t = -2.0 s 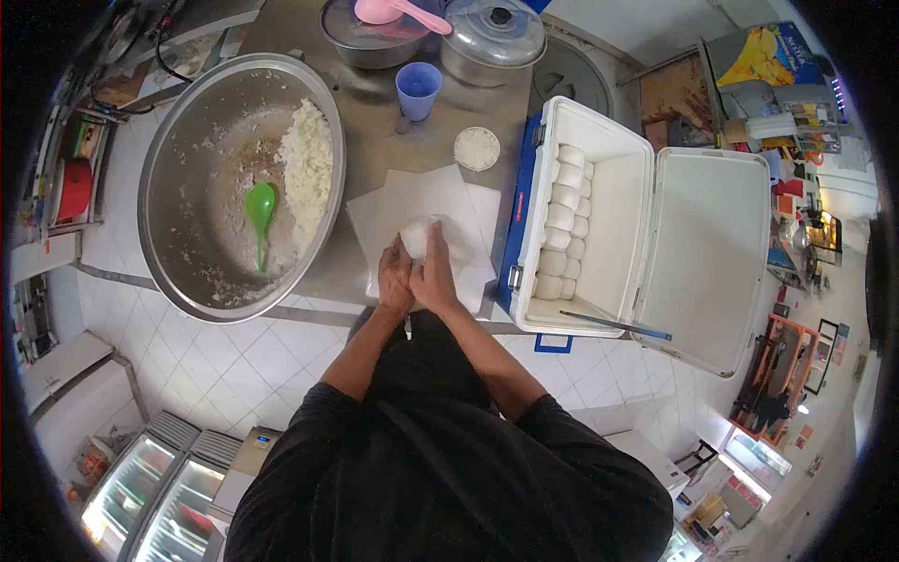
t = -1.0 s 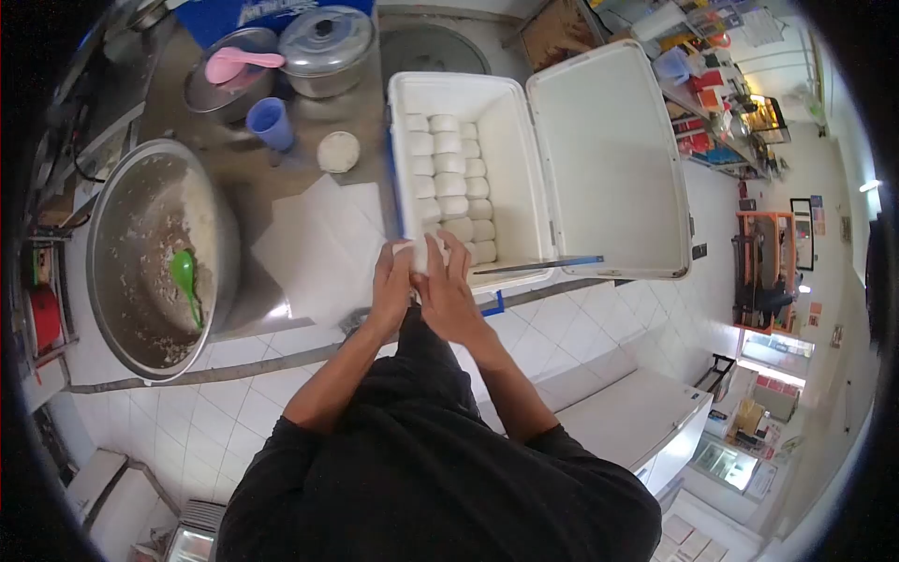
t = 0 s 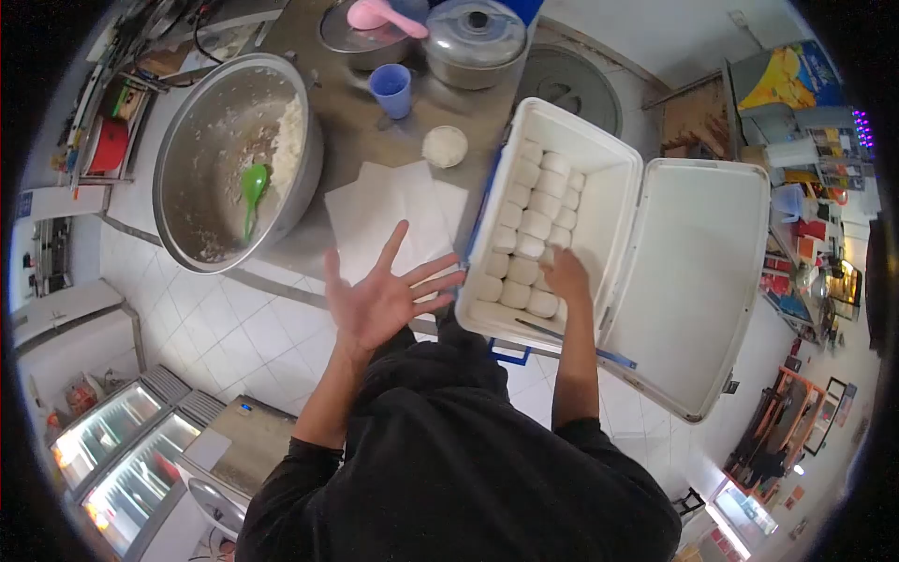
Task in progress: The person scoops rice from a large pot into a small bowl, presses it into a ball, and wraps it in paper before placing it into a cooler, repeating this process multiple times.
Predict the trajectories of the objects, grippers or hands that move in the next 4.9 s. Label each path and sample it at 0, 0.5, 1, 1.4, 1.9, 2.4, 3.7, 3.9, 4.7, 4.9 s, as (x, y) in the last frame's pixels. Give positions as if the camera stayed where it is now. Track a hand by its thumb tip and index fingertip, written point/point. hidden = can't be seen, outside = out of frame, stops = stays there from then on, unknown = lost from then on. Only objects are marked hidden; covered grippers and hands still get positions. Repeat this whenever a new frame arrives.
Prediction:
small rice bowl: (444, 146) (444, 146) (444, 146) (444, 146) (444, 146) (444, 146) (376, 265) stops
left hand: (330, 244)/(413, 223) (281, 201)/(365, 199) (270, 203)/(341, 202) (327, 247)/(359, 239) (359, 297)/(357, 267) (354, 298)/(355, 268) (355, 238)/(383, 247) (355, 239)/(381, 246) (341, 241)/(370, 246) (342, 240)/(372, 248)
right hand: (538, 263)/(546, 254) (340, 245)/(349, 237) (346, 240)/(340, 236) (361, 213)/(363, 198) (376, 154)/(369, 123) (373, 141)/(380, 138) (351, 288)/(384, 238) (383, 285)/(411, 279) (386, 293)/(370, 285) (395, 294)/(374, 278)

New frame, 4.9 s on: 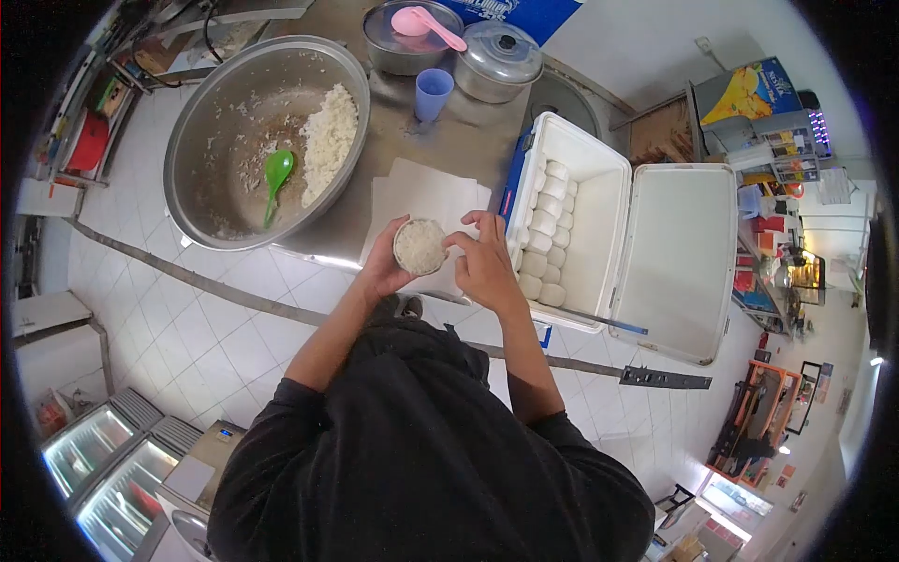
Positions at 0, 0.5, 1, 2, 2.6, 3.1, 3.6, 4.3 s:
small rice bowl: (419, 246) (405, 245) (396, 252) (377, 264) (234, 326) (167, 311) (135, 207) (148, 167)
green rice paddle: (278, 173) (278, 173) (278, 173) (278, 173) (278, 173) (271, 168) (262, 161) (248, 162)
left hand: (403, 215)/(433, 224) (390, 213)/(421, 219) (438, 227)/(438, 206) (407, 251)/(397, 239) (213, 316)/(228, 312) (149, 305)/(161, 297) (110, 202)/(124, 191) (123, 157)/(135, 148)
right hand: (469, 260)/(449, 245) (471, 249)/(455, 231) (491, 314)/(492, 297) (497, 335)/(498, 334) (253, 209)/(256, 201) (269, 194)/(280, 182) (265, 188)/(278, 181) (243, 184)/(267, 186)

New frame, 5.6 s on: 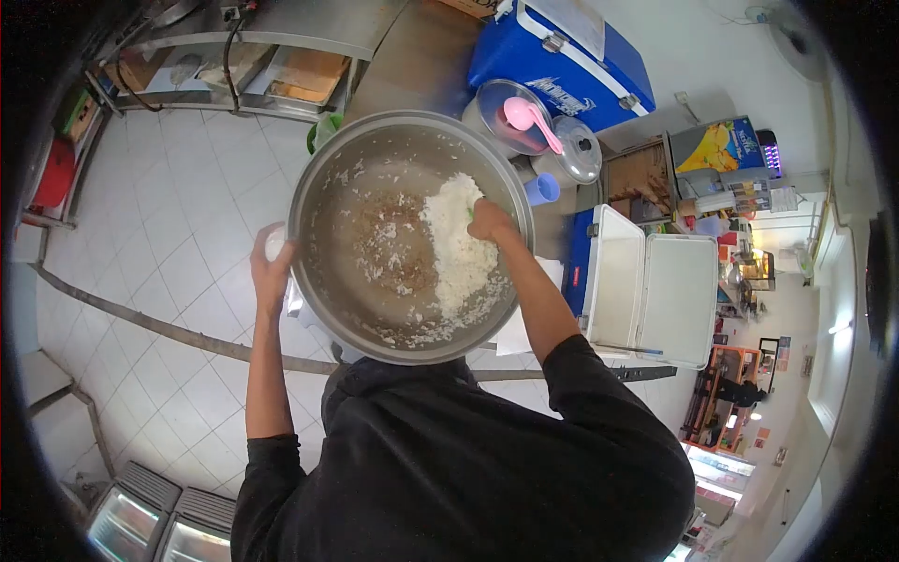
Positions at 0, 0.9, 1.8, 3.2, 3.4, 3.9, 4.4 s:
small rice bowl: (277, 244) (277, 246) (275, 247) (387, 225) (378, 220) (408, 242) (382, 220)
green rice paddle: hidden (413, 273) (409, 297) (414, 217) (443, 207) (425, 263) (425, 232)
left hand: (293, 239)/(286, 228) (292, 240)/(284, 230) (288, 235)/(281, 232) (367, 200)/(389, 200) (353, 203)/(376, 195) (390, 207)/(400, 202) (361, 202)/(386, 195)
right hand: (476, 224)/(478, 218) (434, 286)/(437, 286) (430, 296)/(429, 296) (449, 244)/(446, 228) (475, 238)/(468, 212) (427, 282)/(414, 272) (446, 270)/(432, 252)

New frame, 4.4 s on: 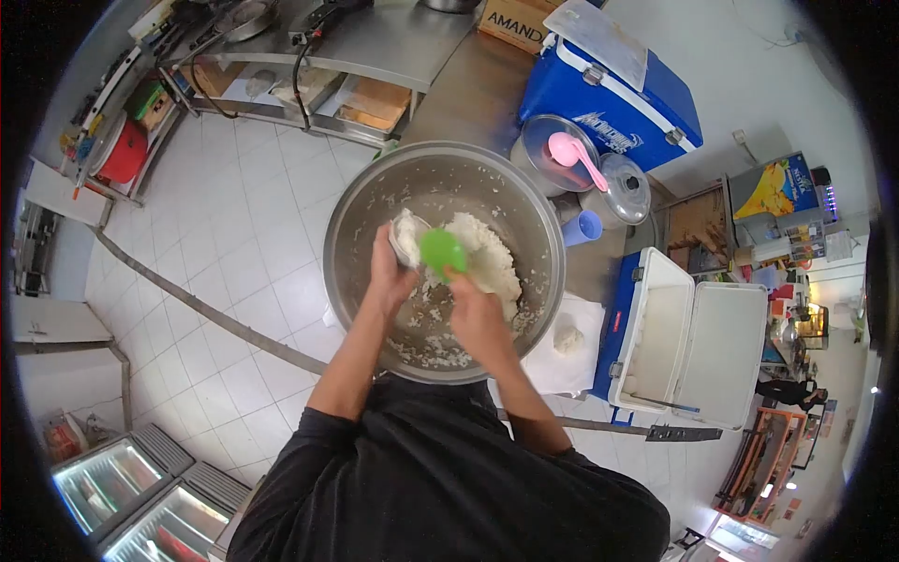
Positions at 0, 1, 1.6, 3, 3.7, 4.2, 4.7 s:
small rice bowl: (409, 240) (417, 271) (413, 229) (367, 268) (464, 368) (586, 346) (600, 285)
green rice paddle: (442, 254) (466, 221) (456, 264) (444, 279) (463, 311) stops
left hand: (391, 222)/(414, 218) (403, 245)/(425, 245) (386, 216)/(413, 215) (353, 260)/(363, 244) (450, 346)/(480, 340) (583, 321)/(595, 322) (592, 273)/(600, 274)
right hand: (457, 292)/(447, 273) (490, 251)/(475, 242) (483, 298)/(482, 267) (445, 297)/(471, 275) outside/(631, 531) (743, 399)/(740, 374) (603, 298)/(630, 285)

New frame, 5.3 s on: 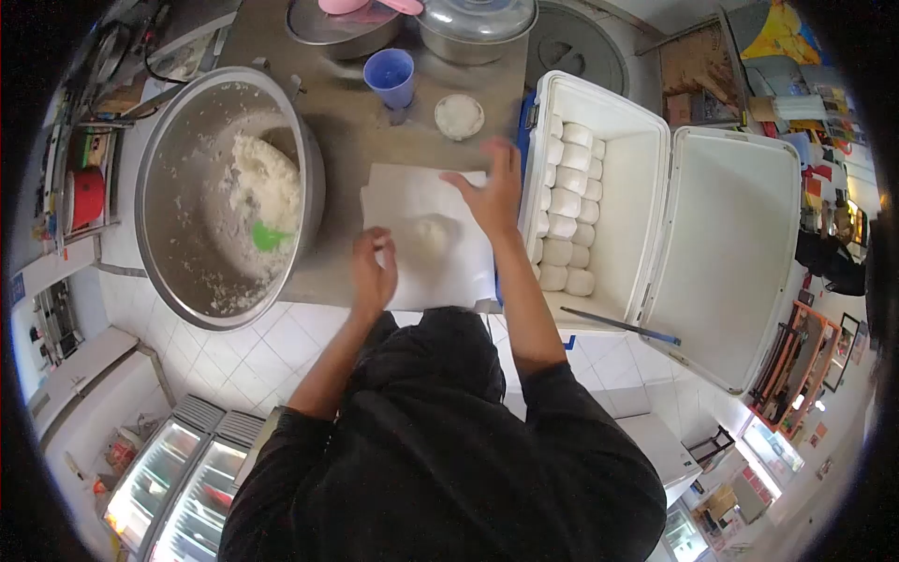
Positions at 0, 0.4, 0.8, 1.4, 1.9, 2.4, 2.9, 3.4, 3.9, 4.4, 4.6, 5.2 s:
white wrapping paper sheet: (428, 239) (427, 238) (427, 236) (425, 235) (425, 235) (425, 238) (423, 238) (426, 240) (426, 240) (426, 222) stops
left hand: (394, 242)/(386, 234) (396, 286)/(390, 261) (347, 322)/(367, 287) outside/(431, 539) outside/(312, 457) outside (258, 496)/(365, 400) (245, 530)/(387, 497) (401, 297)/(396, 276) (388, 221)/(388, 211) (399, 239)/(397, 227) (424, 264)/(425, 241)
right hand: (446, 174)/(489, 143) (456, 289)/(460, 276) (450, 280)/(457, 277) (449, 279)/(455, 277) (448, 280)/(457, 278) (448, 280)/(457, 278) (449, 282)/(455, 277) (451, 280)/(456, 278) (456, 275)/(457, 266) (457, 231)/(460, 226) (461, 212)/(466, 203) (439, 216)/(447, 208)

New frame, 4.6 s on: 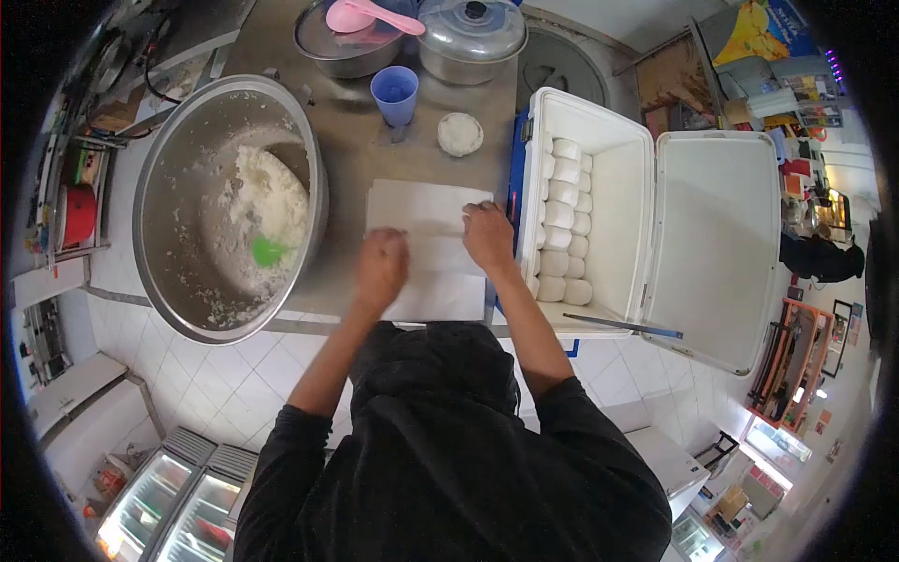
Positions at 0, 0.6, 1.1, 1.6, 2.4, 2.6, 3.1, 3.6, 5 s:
molded rice ball: hidden hidden hidden hidden (427, 271) (426, 267) (435, 259) (436, 264) (554, 303)
white wrapping paper sheet: (431, 232) (427, 232) (423, 230) (426, 229) (428, 265) (429, 265) (437, 256) (438, 258) (561, 306)
left hand: (405, 249)/(404, 236) (429, 275)/(430, 252) (428, 276)/(430, 252) (429, 272)/(430, 251) (411, 285)/(418, 263) (397, 279)/(406, 260) (411, 241)/(414, 228) (418, 277)/(416, 254) (541, 278)/(546, 285)
right hand: (464, 223)/(467, 215) (443, 227)/(450, 219) (445, 224)/(449, 217) (439, 237)/(438, 235) (431, 291)/(445, 272) (441, 295)/(449, 279) (471, 243)/(469, 231) (437, 288)/(459, 255) (567, 323)/(583, 281)

